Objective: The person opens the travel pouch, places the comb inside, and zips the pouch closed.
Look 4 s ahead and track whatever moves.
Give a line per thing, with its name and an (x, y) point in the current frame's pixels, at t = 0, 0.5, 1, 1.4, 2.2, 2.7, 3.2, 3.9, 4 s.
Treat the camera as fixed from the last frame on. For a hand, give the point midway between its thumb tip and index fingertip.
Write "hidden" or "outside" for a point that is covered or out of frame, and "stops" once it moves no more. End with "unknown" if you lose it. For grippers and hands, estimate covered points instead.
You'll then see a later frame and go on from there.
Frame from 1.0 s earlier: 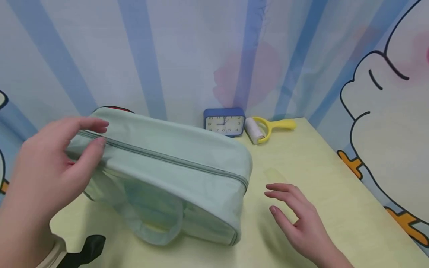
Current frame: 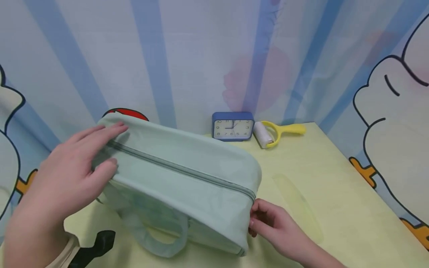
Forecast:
right hand: (244, 213) (244, 215) (253, 215) (263, 212) (248, 195) (225, 188) (224, 181) (186, 163) (175, 160)

